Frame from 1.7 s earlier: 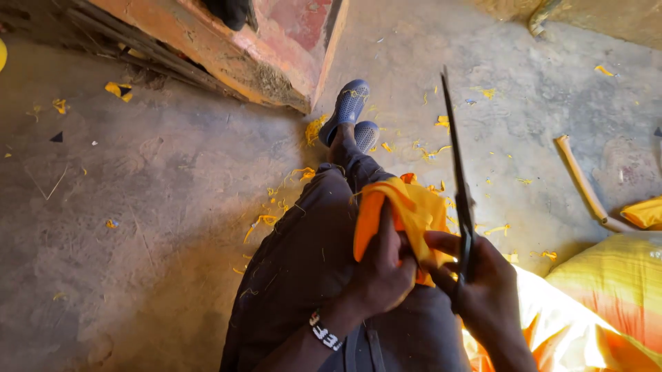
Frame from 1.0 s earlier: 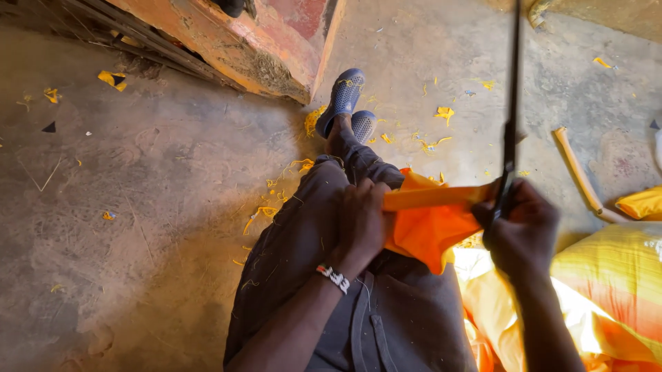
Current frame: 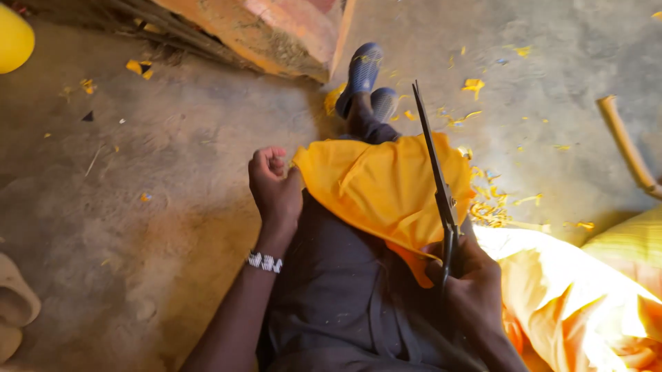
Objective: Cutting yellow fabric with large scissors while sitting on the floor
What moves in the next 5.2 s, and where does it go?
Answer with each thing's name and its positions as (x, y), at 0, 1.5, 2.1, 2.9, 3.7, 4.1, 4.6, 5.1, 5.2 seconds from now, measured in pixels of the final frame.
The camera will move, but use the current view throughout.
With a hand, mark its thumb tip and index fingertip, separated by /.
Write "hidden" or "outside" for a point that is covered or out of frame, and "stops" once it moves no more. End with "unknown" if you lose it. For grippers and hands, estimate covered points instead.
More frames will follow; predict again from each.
large black-handled scissors: (444, 196) (469, 276) (453, 248) (436, 237) (442, 244) (447, 256) (440, 244) (431, 235) (430, 231)
yellow fabric garment: (388, 191) (399, 185) (405, 180) (402, 185) (404, 182) stops
left hand: (297, 168)/(288, 154) (401, 241)/(397, 221) (401, 241)/(382, 230) (404, 244)/(393, 210) (381, 223)/(374, 185) (376, 218)/(365, 173) (376, 215)/(363, 175) (387, 226)/(380, 194) (385, 228)/(379, 200)
right hand: (435, 271)/(433, 256) (477, 358)/(491, 332) (451, 334)/(490, 308) (442, 312)/(454, 288) (442, 316)/(466, 299) (448, 325)/(479, 317) (441, 316)/(461, 297) (432, 308)/(472, 295) (429, 306)/(476, 291)

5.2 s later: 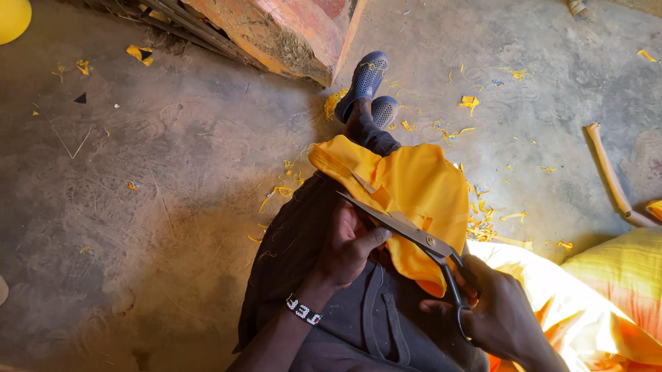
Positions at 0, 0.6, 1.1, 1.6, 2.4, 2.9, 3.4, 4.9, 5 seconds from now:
large black-handled scissors: (425, 240) (427, 246) (444, 221) (455, 169) (451, 196) (448, 210) (432, 210) (452, 274) (454, 274)
yellow fabric garment: (408, 191) (407, 195) (407, 198) (412, 203) (575, 166) (395, 192) (367, 187) (374, 186) (374, 182)
left hand: (383, 235)/(378, 206) (388, 242)/(381, 190) (392, 235)/(380, 183) (420, 238)/(410, 195) (522, 21)/outside (350, 181)/(348, 184) (434, 249)/(416, 242) (421, 258)/(417, 216) (421, 262)/(412, 209)
right hand: (421, 314)/(468, 301) (428, 315)/(456, 309) (442, 296)/(457, 292) (437, 228)/(448, 228) outside (436, 267)/(446, 262) (413, 262)/(432, 265) (454, 338)/(476, 338) (449, 337)/(487, 336)

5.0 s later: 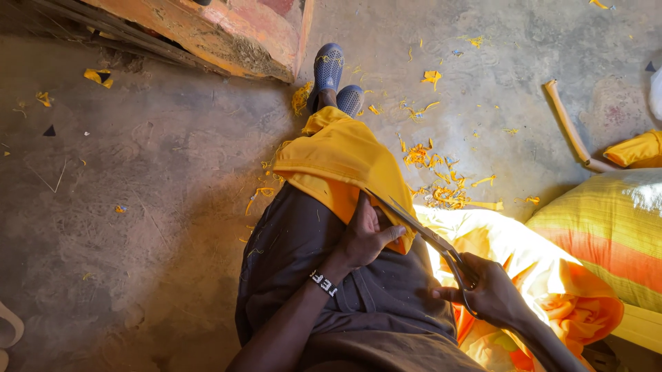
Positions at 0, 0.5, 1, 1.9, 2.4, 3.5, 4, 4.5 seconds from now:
large black-handled scissors: (432, 239) (422, 232) (424, 239) (433, 233) (427, 225) (426, 223) (419, 210) (412, 208)
yellow fabric garment: (348, 165) (346, 170) (347, 169) (355, 166) (357, 165) (359, 163) (363, 162) (366, 164)
left hand: (400, 232)/(386, 185) (396, 224)/(389, 198) (386, 225)/(380, 196) (391, 208)/(389, 204) (395, 214)/(385, 177) (374, 196)/(377, 184) (387, 203)/(377, 168) (379, 198)/(369, 161)
right hand: (433, 295)/(466, 289) (423, 286)/(451, 284) (425, 297)/(452, 281) (437, 290)/(469, 289) (426, 285)/(460, 274) (426, 273)/(454, 272) (425, 265)/(448, 260) (415, 267)/(438, 251)

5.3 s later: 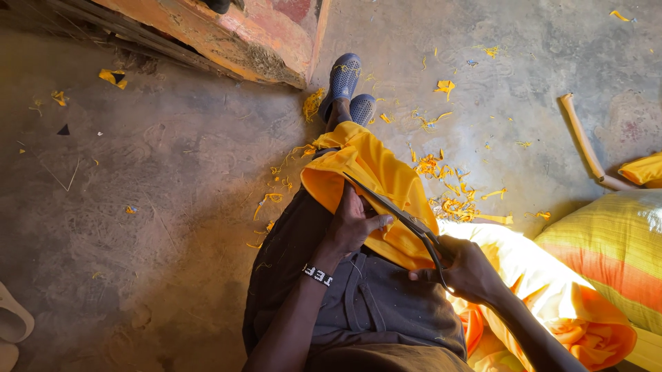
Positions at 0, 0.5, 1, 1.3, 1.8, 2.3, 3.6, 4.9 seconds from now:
large black-handled scissors: (412, 222) (414, 224) (408, 220) (403, 216) (405, 215) (407, 217) (518, 145) (409, 176)
yellow fabric garment: (376, 181) (378, 180) (379, 182) (382, 183) (383, 182) (383, 183) (453, 213) (366, 205)
left hand: (388, 221)/(373, 175) (368, 201)/(365, 181) (383, 205)/(367, 182) (387, 207)/(370, 183) (385, 211)/(369, 180) (383, 209)/(368, 176) (387, 172)/(390, 165) unknown
right hand: (413, 279)/(444, 269) (416, 280)/(442, 273) (409, 272)/(432, 263) (406, 273)/(430, 256) (409, 268)/(432, 261) (408, 263)/(435, 263) (512, 207)/(506, 194) (400, 227)/(415, 232)

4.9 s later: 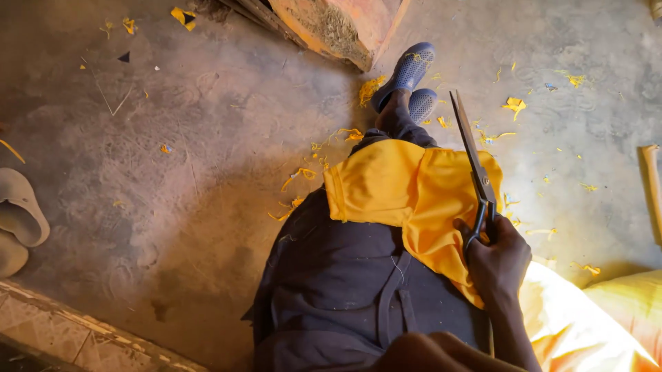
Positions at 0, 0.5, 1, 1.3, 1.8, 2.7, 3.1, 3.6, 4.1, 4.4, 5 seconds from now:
large black-handled scissors: (480, 176) (481, 174) (480, 180) (486, 182) (479, 176) (472, 172) (463, 177) (508, 211) (478, 239) (430, 226) (412, 212)
yellow fabric garment: (424, 196) (424, 193) (423, 198) (426, 201) (423, 192) (426, 197) (420, 199) (423, 197) (428, 196) (422, 191) (415, 184)
right hand: (457, 227)/(472, 236) (458, 220)/(471, 230) (460, 225)/(473, 232) (468, 225)/(480, 235) (462, 220)/(474, 231) (461, 218)/(478, 228) (470, 224)/(497, 235) (532, 281)/(564, 253) (500, 310)/(528, 285) (457, 273)/(494, 256) (454, 251)/(469, 222)

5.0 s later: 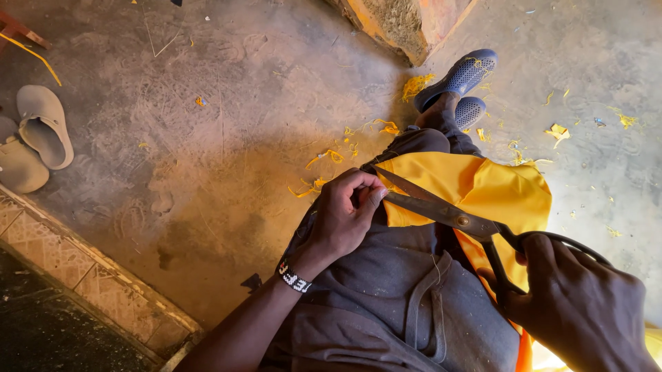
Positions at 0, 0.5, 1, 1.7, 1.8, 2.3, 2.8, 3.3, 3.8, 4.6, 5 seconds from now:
large black-handled scissors: (462, 220) (451, 219) (473, 174) (422, 160) (421, 160) (422, 160) (431, 170) (483, 222) (479, 222) (379, 160) (417, 141)
yellow fabric garment: (478, 192) (480, 188) (492, 192) (486, 196) (485, 196) (485, 196) (482, 188) (489, 193) (488, 191) (490, 195) (495, 194)
left hand: (385, 192)/(380, 194) (367, 196)/(373, 196) (327, 189)/(310, 199) (336, 173)/(331, 184) (355, 173)/(352, 167) (391, 174)/(392, 168) (379, 164)/(383, 165) (375, 163)/(380, 162) (377, 165)/(380, 163) (345, 181)/(341, 155) (401, 176)/(413, 157)
right hand: (501, 271)/(526, 246) (507, 276)/(511, 246) (460, 239)/(488, 247) (407, 217)/(429, 223) (407, 216)/(431, 223) (409, 213)/(433, 220) (435, 231)/(460, 228) (501, 283)/(536, 279) (493, 286)/(535, 286) (385, 214)/(414, 211) (407, 195)/(425, 199)

